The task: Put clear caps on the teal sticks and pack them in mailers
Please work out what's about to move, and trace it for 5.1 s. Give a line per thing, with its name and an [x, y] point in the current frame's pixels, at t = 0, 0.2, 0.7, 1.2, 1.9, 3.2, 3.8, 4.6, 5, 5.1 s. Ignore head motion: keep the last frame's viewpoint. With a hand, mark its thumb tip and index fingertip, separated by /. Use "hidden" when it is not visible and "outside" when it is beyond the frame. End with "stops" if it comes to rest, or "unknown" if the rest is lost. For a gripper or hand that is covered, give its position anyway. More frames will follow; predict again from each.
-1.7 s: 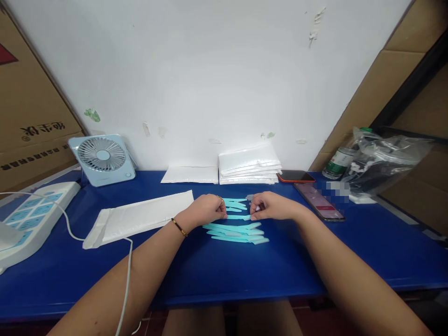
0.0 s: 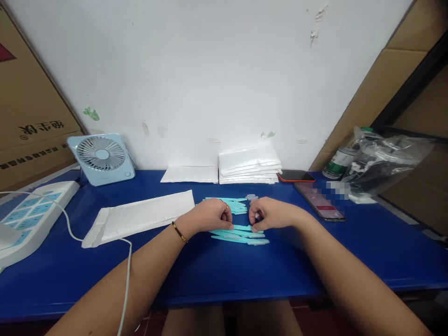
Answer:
teal stick: [241, 240] [241, 240] [241, 240] [241, 240] [241, 240] [241, 240] [241, 240] [241, 240] [242, 240] [241, 230]
teal stick: [235, 227] [235, 223] [228, 204] hidden hidden hidden hidden hidden hidden hidden
teal stick: hidden [234, 229] [234, 229] [235, 228] [228, 203] hidden hidden hidden hidden hidden
teal stick: hidden hidden [228, 233] [228, 233] [228, 233] [226, 212] [228, 204] hidden hidden hidden
left hand: [233, 229]/[229, 227] [230, 222]/[227, 224] [222, 201]/[220, 205] [233, 227]/[229, 225] [222, 202]/[219, 204] [215, 240]/[215, 232] [227, 207]/[225, 204] [225, 207]/[221, 208] [238, 242]/[234, 234] [236, 229]/[232, 229]
right hand: [255, 231]/[255, 228] [254, 223]/[253, 222] [253, 204]/[254, 203] [256, 232]/[255, 228] [255, 205]/[257, 202] [245, 225]/[246, 223] [255, 199]/[258, 200] [254, 205]/[254, 206] [258, 203]/[257, 203] [257, 209]/[255, 209]

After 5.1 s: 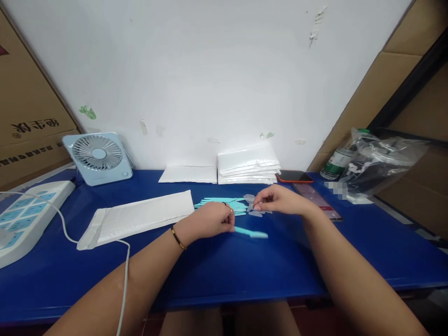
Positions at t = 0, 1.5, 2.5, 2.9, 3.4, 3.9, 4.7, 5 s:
teal stick: [240, 231] [231, 190] [227, 200] [228, 208] stops
teal stick: hidden hidden hidden hidden [230, 209] [226, 201] stops
clear cap: [260, 234] [251, 190] [245, 198] [249, 197] hidden hidden hidden hidden
left hand: [235, 230]/[231, 229] [225, 192]/[223, 194] [244, 248]/[240, 217] [233, 223]/[232, 222] [227, 208]/[226, 211] [225, 198]/[222, 203] stops
right hand: [257, 209]/[254, 209] [252, 187]/[252, 190] [244, 200]/[244, 198] [254, 199]/[252, 197] [254, 193]/[248, 191] [250, 193]/[238, 188] [245, 197]/[234, 191] [253, 193]/[242, 187]

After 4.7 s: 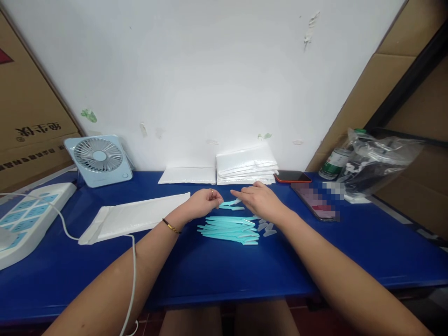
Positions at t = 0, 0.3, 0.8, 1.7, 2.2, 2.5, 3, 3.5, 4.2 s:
teal stick: hidden hidden [230, 217] [230, 217] [230, 217] [230, 217] [231, 217] [232, 197] [229, 199]
clear cap: hidden hidden hidden hidden hidden hidden [258, 206] [255, 192] [245, 197]
left hand: [225, 201]/[222, 206] [222, 199]/[219, 204] [223, 200]/[222, 202] [220, 204]/[218, 207] [220, 203]/[217, 206] [224, 204]/[221, 206] [224, 216]/[222, 217] [219, 195]/[218, 200] [218, 196]/[217, 200]
right hand: [243, 198]/[232, 192] [250, 193]/[239, 188] [248, 201]/[240, 194] [257, 202]/[255, 200] [253, 204]/[251, 202] [248, 206]/[245, 203] [264, 205]/[261, 204] [258, 195]/[260, 193] [250, 198]/[249, 197]

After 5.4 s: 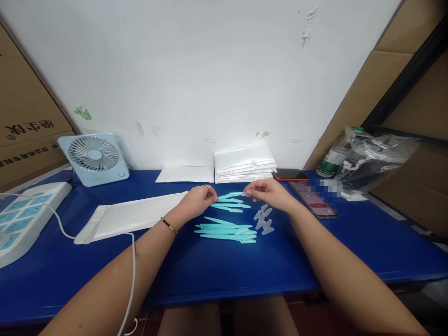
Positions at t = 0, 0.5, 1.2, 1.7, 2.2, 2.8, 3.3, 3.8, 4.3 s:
teal stick: hidden [224, 210] [227, 200] [227, 200] hidden hidden hidden hidden hidden
teal stick: hidden hidden [227, 224] [227, 224] [230, 225] [228, 205] [229, 198] hidden hidden
teal stick: hidden hidden hidden hidden hidden [227, 223] [227, 223] [228, 223] [226, 205]
clear cap: hidden [263, 208] [252, 196] [244, 198] hidden hidden hidden hidden hidden
clear cap: hidden hidden [255, 214] [255, 214] [251, 217] [249, 212] [246, 196] hidden hidden
left hand: [218, 199]/[215, 201] [225, 216]/[222, 212] [220, 203]/[217, 204] [222, 201]/[219, 203] [226, 224]/[225, 223] [225, 200]/[218, 209] [224, 201]/[220, 210] [225, 223]/[225, 216] [221, 203]/[219, 205]
right hand: [247, 193]/[244, 193] [262, 198]/[258, 197] [257, 194]/[254, 193] [245, 199]/[243, 197] [259, 216]/[255, 215] [252, 214]/[252, 211] [249, 199]/[249, 199] [268, 214]/[263, 208] [260, 197]/[258, 197]

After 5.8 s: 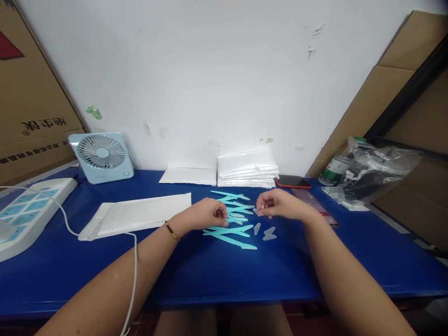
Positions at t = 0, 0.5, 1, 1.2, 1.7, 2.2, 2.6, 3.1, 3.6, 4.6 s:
teal stick: [230, 220] [232, 215] [233, 214] [233, 209] hidden hidden hidden hidden hidden hidden
teal stick: [229, 230] [229, 230] [229, 230] [229, 230] [233, 230] [234, 222] [233, 213] hidden hidden hidden
teal stick: hidden [229, 227] [229, 227] [229, 227] [229, 227] [229, 227] [229, 227] [229, 227] [231, 214] hidden
clear cap: [256, 211] [248, 214] [245, 214] [244, 209] hidden hidden hidden hidden hidden hidden
clear cap: [257, 229] [257, 229] [257, 229] [257, 229] [257, 228] [256, 220] [252, 211] hidden hidden hidden
clear cap: [270, 231] [270, 231] [270, 231] [270, 231] [270, 231] [270, 231] [270, 231] [270, 231] [253, 215] hidden
left hand: [230, 226]/[225, 224] [232, 221]/[226, 219] [232, 217]/[226, 216] [231, 211]/[227, 212] [234, 230]/[229, 223] [229, 222]/[226, 222] [227, 213]/[224, 215] [229, 220]/[227, 214] [228, 218]/[224, 219] [232, 243]/[229, 240]
right hand: [259, 217]/[260, 214] [249, 219]/[250, 217] [248, 215]/[248, 214] [245, 211]/[245, 210] [261, 232]/[255, 224] [258, 224]/[257, 222] [254, 216]/[252, 212] [258, 213]/[257, 211] [259, 220]/[259, 218] [274, 242]/[269, 234]

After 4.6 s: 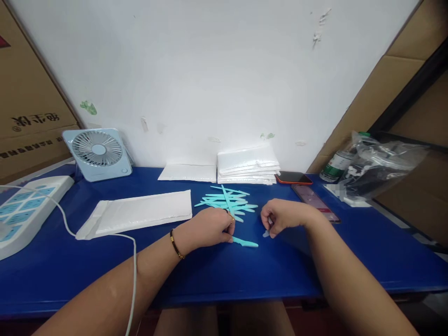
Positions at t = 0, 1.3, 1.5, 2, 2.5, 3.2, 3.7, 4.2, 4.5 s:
teal stick: [234, 239] [233, 222] [230, 223] [229, 224] hidden hidden hidden hidden hidden
clear cap: [267, 233] [246, 222] [246, 221] hidden hidden hidden hidden hidden hidden
bunch of teal sticks: [227, 202] [227, 202] [227, 202] [233, 208] [232, 210] [231, 219] [232, 215] [237, 203] [233, 207]
left hand: [232, 240]/[229, 238] [232, 220]/[228, 221] [228, 214]/[227, 208] [228, 207]/[228, 204] [226, 230]/[225, 190] [229, 232]/[226, 220] [235, 222]/[228, 219] [234, 213]/[228, 213] [231, 219]/[231, 216]
right hand: [274, 239]/[269, 231] [249, 226]/[248, 224] [249, 219]/[247, 217] [241, 203]/[241, 192] [234, 212]/[228, 191] [239, 225]/[233, 218] [238, 213]/[232, 211] [268, 171]/[253, 174] [246, 182]/[239, 189]

